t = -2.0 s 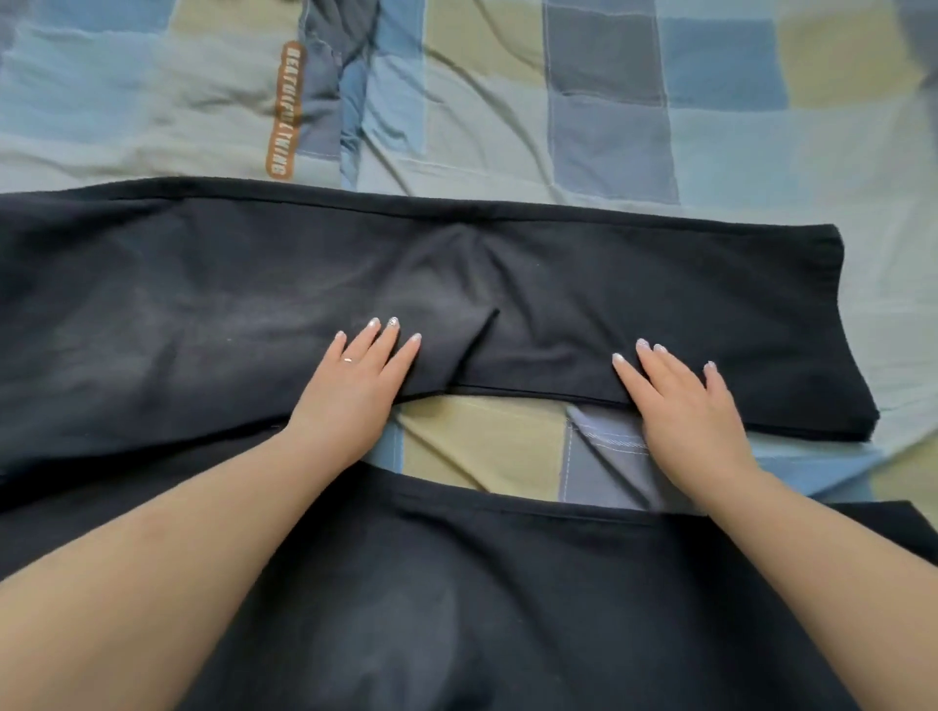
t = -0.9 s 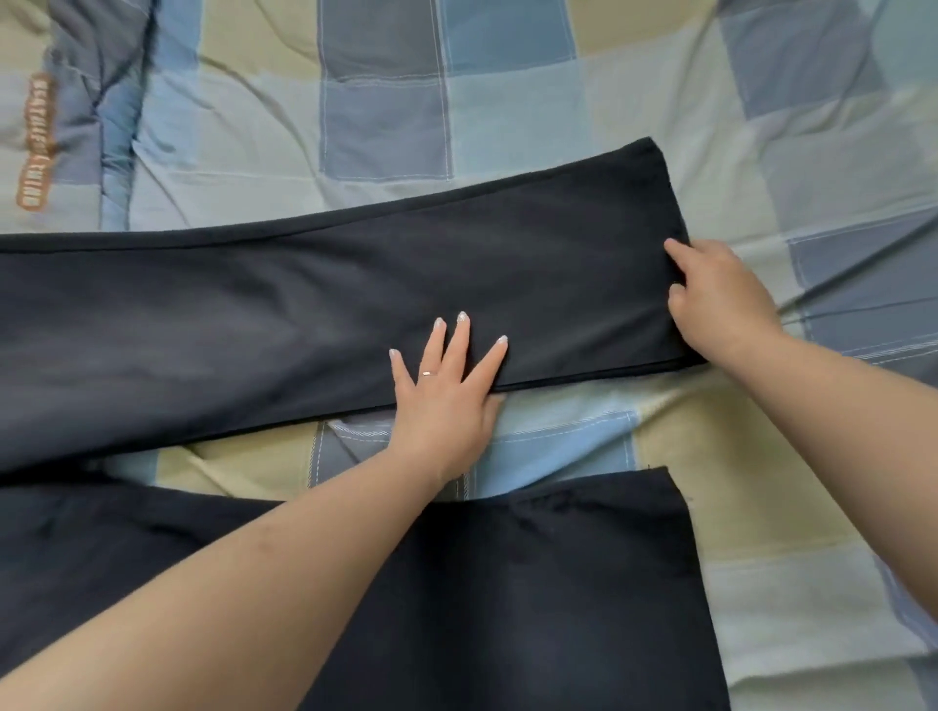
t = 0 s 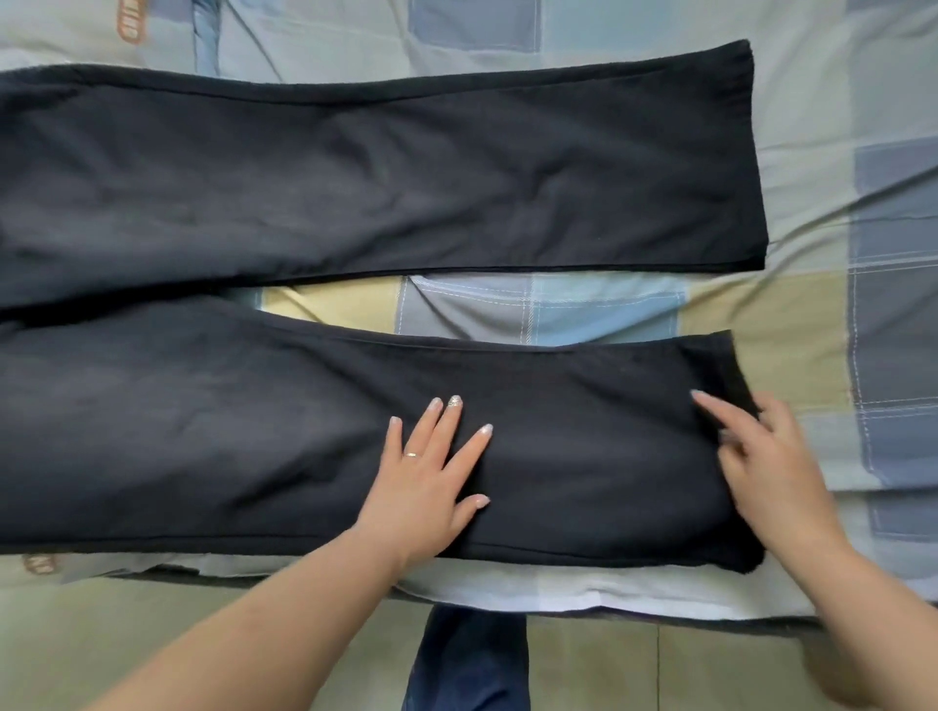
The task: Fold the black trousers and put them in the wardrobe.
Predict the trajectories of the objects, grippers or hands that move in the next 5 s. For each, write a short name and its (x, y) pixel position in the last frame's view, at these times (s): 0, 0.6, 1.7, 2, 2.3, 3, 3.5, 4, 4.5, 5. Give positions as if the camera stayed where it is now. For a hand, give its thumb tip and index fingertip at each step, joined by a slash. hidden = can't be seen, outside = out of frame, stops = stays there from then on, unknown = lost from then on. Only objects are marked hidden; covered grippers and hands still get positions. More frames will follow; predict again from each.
black trousers: (220, 315) (127, 326) outside outside outside (49, 174) (136, 190) (172, 180) (186, 155) (340, 176)
left hand: (480, 499)/(473, 439) (208, 504)/(220, 432) outside outside outside outside outside outside (178, 207)/(182, 194) (528, 330)/(511, 341)
right hand: (727, 439)/(704, 386) (352, 481)/(369, 434) (161, 550)/(172, 536) (230, 507)/(255, 485) (246, 470)/(257, 461) outside/(256, 15) (308, 62)/(282, 40) (285, 111)/(312, 90) (507, 305)/(516, 278) (684, 389)/(672, 356)

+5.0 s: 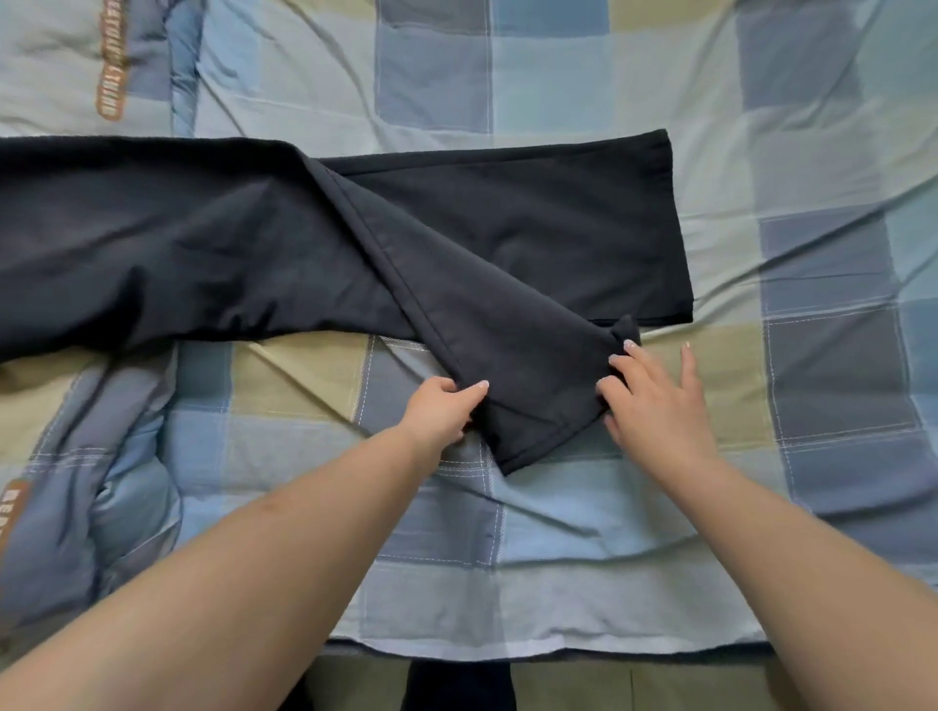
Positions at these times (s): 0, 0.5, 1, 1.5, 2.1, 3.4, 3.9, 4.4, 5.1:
black trousers: (308, 249) (518, 241) (380, 228) (372, 235) (364, 252) outside outside (29, 267) outside
left hand: (486, 383)/(471, 392) (616, 59)/(609, 87) (521, 346)/(538, 286) (432, 320)/(459, 271) (434, 341)/(449, 296) outside outside outside (55, 294)/(35, 235)
right hand: (628, 433)/(617, 403) (743, 198)/(729, 202) (666, 276)/(687, 276) (667, 287)/(668, 302) (648, 297)/(649, 302) outside outside outside/(15, 207) (214, 294)/(264, 250)

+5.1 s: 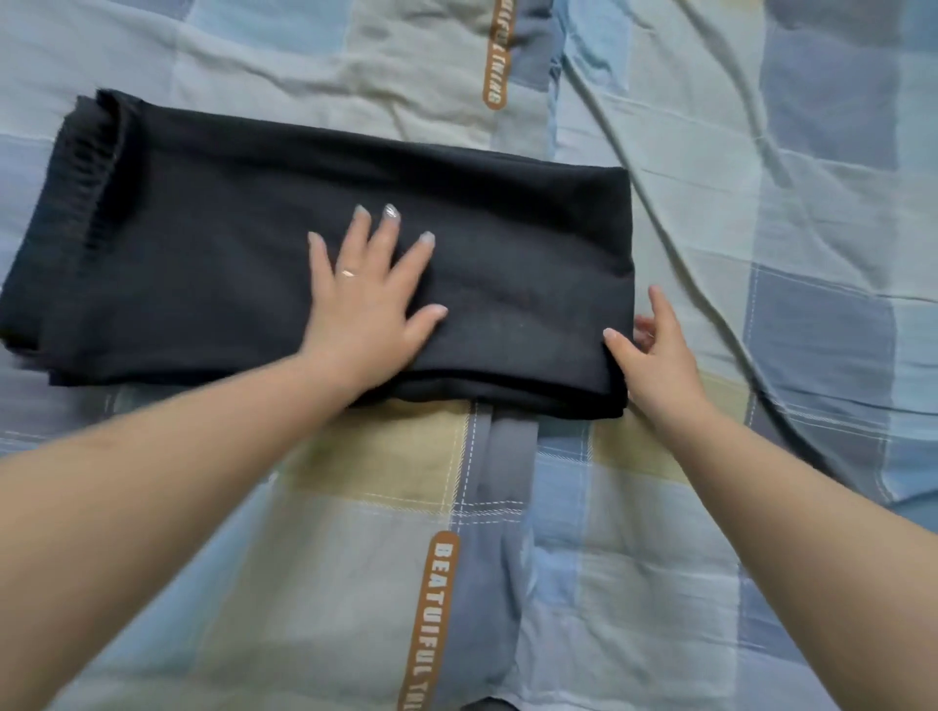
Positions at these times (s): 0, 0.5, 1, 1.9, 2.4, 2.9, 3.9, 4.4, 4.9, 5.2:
black trousers: (344, 257) (301, 250) (188, 238) (143, 222) (144, 233) (185, 235) (220, 253) (328, 447) hidden hidden
left hand: (436, 310)/(416, 238) (377, 380)/(431, 340) (94, 186)/(96, 112) (211, 267)/(216, 189) (238, 304)/(261, 284) (301, 388)/(326, 398) (155, 276)/(70, 180) (267, 464)/(187, 348) outside unknown
right hand: (603, 329)/(650, 283) (498, 201)/(500, 121) outside/(33, 74) (163, 335)/(206, 292) (305, 299)/(296, 294) (329, 152)/(329, 175) (311, 299)/(361, 241) (443, 473)/(495, 373) unknown

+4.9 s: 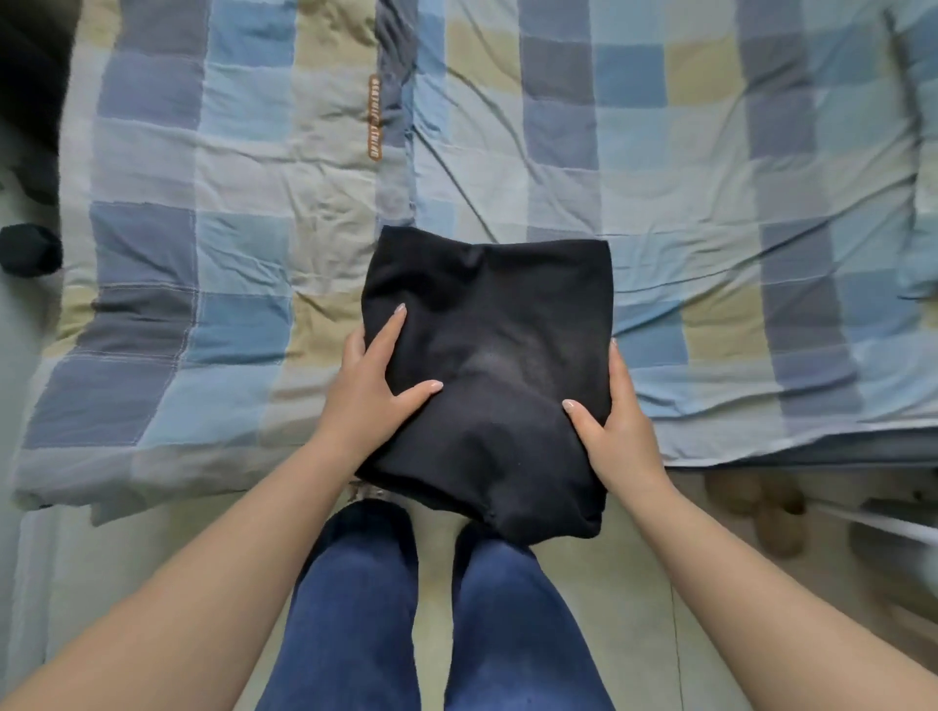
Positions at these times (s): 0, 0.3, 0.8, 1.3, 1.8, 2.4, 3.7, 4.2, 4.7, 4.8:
black trousers: (491, 374) (540, 458) outside outside outside outside outside outside outside outside
left hand: (439, 378)/(398, 300) (476, 427)/(467, 315) outside/(640, 673) outside outside unknown
right hand: (566, 400)/(607, 336) (623, 524)/(703, 468) outside outside outside unknown

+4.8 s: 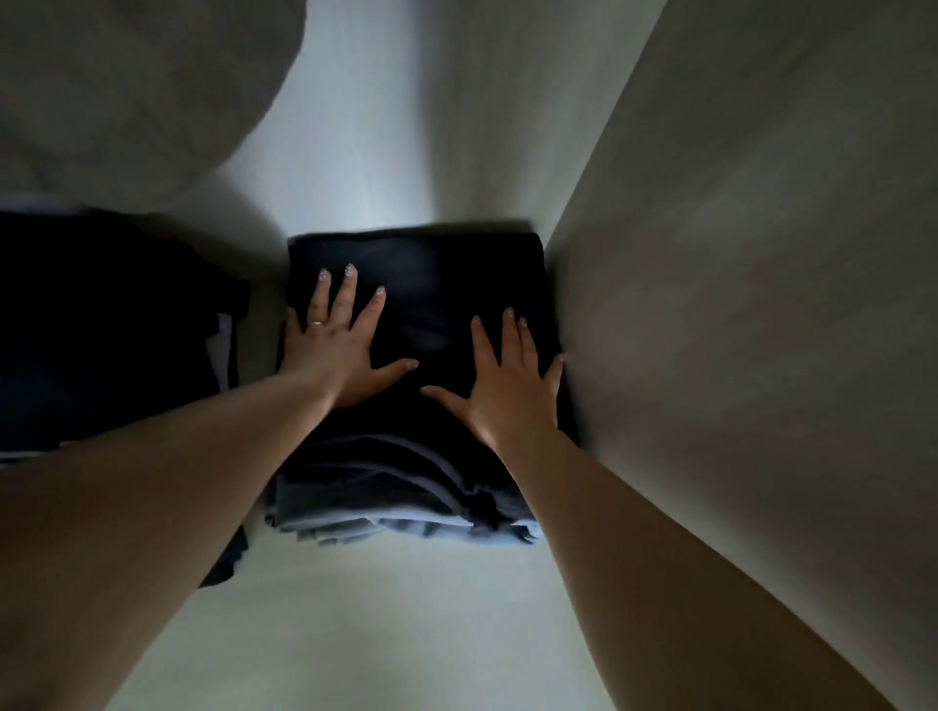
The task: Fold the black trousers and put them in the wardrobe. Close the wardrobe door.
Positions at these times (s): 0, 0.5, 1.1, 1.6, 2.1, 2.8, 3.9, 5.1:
black trousers: (418, 359) (419, 445) (419, 445) (419, 445) (419, 445) (419, 445) (419, 445) hidden
left hand: (414, 359)/(375, 281) (412, 481)/(408, 415) unknown
right hand: (424, 382)/(479, 312) (488, 464)/(544, 355) unknown

